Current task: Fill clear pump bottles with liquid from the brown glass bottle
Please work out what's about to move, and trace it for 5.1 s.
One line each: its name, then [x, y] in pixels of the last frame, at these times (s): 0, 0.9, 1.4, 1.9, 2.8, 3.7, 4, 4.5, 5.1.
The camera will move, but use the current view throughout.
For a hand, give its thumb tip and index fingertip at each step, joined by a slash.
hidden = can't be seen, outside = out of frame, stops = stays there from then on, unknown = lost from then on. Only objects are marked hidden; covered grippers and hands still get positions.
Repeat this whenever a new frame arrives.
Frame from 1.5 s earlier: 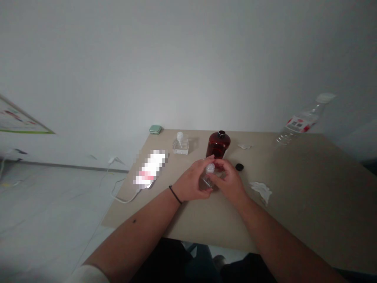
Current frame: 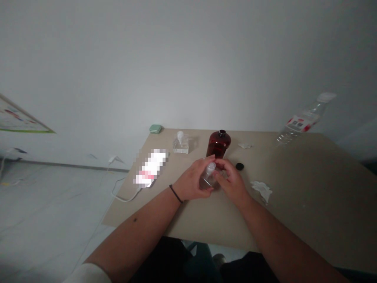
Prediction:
white pump head: [211, 167] [211, 168] [212, 167] [211, 168] [211, 166] [251, 151] [251, 152] [246, 154] [246, 154]
left hand: [212, 189]/[216, 157] [212, 189]/[216, 157] [212, 190]/[216, 157] [212, 190]/[216, 157] [213, 191]/[203, 149] [212, 192]/[207, 152] [212, 192]/[207, 154] [214, 193]/[205, 154] [211, 191]/[200, 157]
right hand: [211, 171]/[211, 162] [209, 171]/[211, 162] [209, 171]/[211, 163] [214, 168]/[212, 163] [214, 168]/[210, 163] [254, 154]/[257, 150] [252, 156]/[255, 147] [253, 152]/[259, 142] [213, 147]/[227, 132]

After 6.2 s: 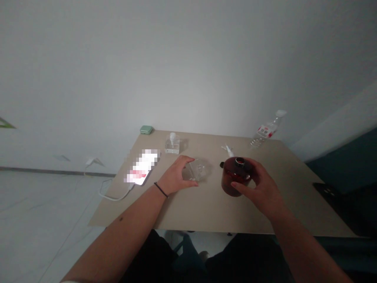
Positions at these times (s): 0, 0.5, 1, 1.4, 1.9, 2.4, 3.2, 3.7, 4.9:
brown glass bottle: [236, 175] [234, 175] [232, 175] [223, 167] [214, 167] [215, 167] [217, 166] stops
left hand: [199, 185]/[195, 160] [199, 183]/[194, 160] [192, 177]/[190, 156] stops
right hand: [230, 181]/[240, 160] [229, 180]/[239, 160] [226, 180]/[234, 159] [218, 175]/[223, 154] [214, 174]/[213, 156] [216, 174]/[212, 157] stops

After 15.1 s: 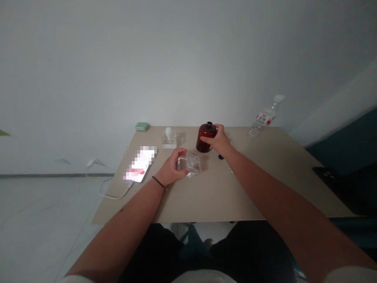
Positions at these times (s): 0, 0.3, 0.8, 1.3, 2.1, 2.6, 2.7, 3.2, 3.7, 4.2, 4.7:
white pump head: [224, 141] [224, 141] [224, 141] [224, 141] [224, 141] [224, 141] [224, 141] [224, 141] [224, 141] [224, 141] [235, 145]
crumpled white tissue: hidden hidden [237, 172] [237, 172] [205, 157] [193, 153] [192, 154] [202, 156] [210, 158] [237, 163] [237, 163]
left hand: [190, 170]/[186, 152] [191, 174]/[190, 153] [191, 174]/[187, 150] [195, 176]/[188, 151] stops
right hand: [201, 139]/[212, 126] [203, 136]/[213, 123] [233, 170]/[233, 159] [235, 165]/[233, 157] [212, 159]/[203, 155] [200, 152]/[191, 154] [198, 151]/[186, 151] [188, 168]/[180, 167] [217, 156]/[210, 154] [236, 149]/[232, 148] [238, 148]/[234, 142]

